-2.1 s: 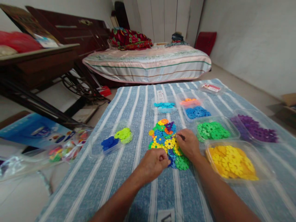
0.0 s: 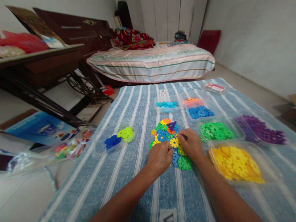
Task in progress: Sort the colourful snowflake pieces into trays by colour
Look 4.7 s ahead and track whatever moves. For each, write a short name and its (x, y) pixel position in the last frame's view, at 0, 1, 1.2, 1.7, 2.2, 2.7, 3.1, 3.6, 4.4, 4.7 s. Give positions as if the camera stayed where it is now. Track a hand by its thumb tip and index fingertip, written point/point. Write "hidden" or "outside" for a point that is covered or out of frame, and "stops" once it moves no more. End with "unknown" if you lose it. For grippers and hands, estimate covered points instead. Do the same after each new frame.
large yellow snowflake piece: (174, 142) (176, 140) (176, 140) (172, 135) hidden hidden hidden hidden hidden hidden
left hand: (173, 150)/(171, 153) (177, 143)/(175, 141) (178, 142)/(174, 142) (170, 132)/(168, 140) (188, 138)/(188, 143) (177, 149)/(176, 146) (176, 152)/(175, 147) (173, 148)/(168, 149) (111, 142)/(104, 148) (109, 140)/(106, 144)

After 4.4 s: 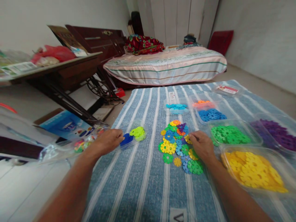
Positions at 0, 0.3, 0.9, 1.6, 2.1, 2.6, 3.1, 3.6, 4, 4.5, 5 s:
left hand: (125, 138)/(120, 143) (123, 136)/(120, 139) (180, 151)/(178, 147) (172, 127)/(170, 128) (181, 136)/(179, 138) (182, 147)/(181, 146) (203, 123)/(202, 121) (184, 148)/(183, 148) (181, 147)/(182, 148) (181, 147)/(179, 146) (198, 146)/(200, 148)

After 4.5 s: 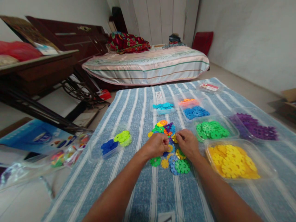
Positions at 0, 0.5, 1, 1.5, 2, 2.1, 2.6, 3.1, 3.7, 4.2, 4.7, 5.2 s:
left hand: (169, 150)/(167, 149) (184, 147)/(185, 149) (168, 160)/(170, 158) (165, 155)/(163, 157) (189, 157)/(190, 160) (179, 164)/(179, 165) (175, 174)/(173, 172) (159, 158)/(160, 162) (156, 138)/(157, 139) (180, 114)/(179, 112) (172, 163)/(172, 162) (173, 163)/(174, 162)

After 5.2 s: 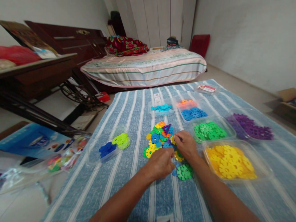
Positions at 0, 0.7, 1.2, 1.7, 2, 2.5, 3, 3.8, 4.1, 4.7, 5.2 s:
green snowflake piece: hidden hidden hidden hidden hidden hidden (181, 152) (178, 152) (180, 131) hidden hidden
yellow snowflake piece: (179, 156) (179, 156) (179, 156) (179, 156) (179, 156) (179, 156) (179, 156) (179, 156) (179, 156) (180, 155) (169, 151)
left hand: (171, 165)/(173, 164) (170, 160)/(173, 159) (185, 176)/(184, 168) (193, 138)/(195, 134) (180, 164)/(177, 166) (175, 170)/(173, 169) (184, 133)/(186, 133) (177, 155)/(176, 154) (180, 131)/(177, 132) (179, 156)/(177, 153) (170, 150)/(168, 152)
right hand: (175, 136)/(174, 139) (176, 136)/(174, 140) (175, 135)/(174, 139) (177, 136)/(174, 139) (176, 134)/(175, 139) (177, 132)/(178, 141) (178, 133)/(175, 137) (180, 130)/(175, 137) stops

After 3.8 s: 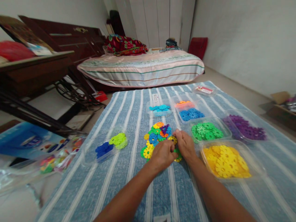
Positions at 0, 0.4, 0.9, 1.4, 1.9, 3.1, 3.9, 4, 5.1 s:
green snowflake piece: (176, 152) (178, 131) hidden hidden hidden hidden hidden hidden hidden
yellow snowflake piece: (178, 158) (178, 158) (178, 156) (166, 151) hidden hidden hidden hidden hidden
blue snowflake piece: (168, 160) (168, 160) (168, 160) (168, 160) (168, 160) (172, 130) hidden hidden hidden
blue snowflake piece: hidden (167, 149) (167, 149) (167, 149) (167, 149) (167, 149) (169, 150) (169, 149) (180, 122)
left hand: (175, 155)/(173, 154) (177, 132)/(175, 132) (176, 156)/(175, 153) (167, 150)/(166, 153) (174, 150)/(174, 153) (174, 125)/(174, 126) (168, 152)/(168, 151) (168, 152)/(167, 152) (184, 118)/(176, 123)

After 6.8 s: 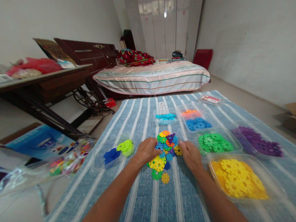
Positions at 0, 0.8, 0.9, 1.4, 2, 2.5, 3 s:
blue snowflake piece: (159, 147) (187, 139) (188, 136) hidden hidden hidden hidden
blue snowflake piece: hidden hidden hidden (160, 146) (160, 146) (161, 146) (175, 129)
left hand: (160, 152)/(157, 148) (183, 136)/(184, 138) (185, 134)/(186, 135) (172, 123)/(173, 123) (158, 146)/(158, 145) (158, 146)/(157, 146) (174, 127)/(175, 127)

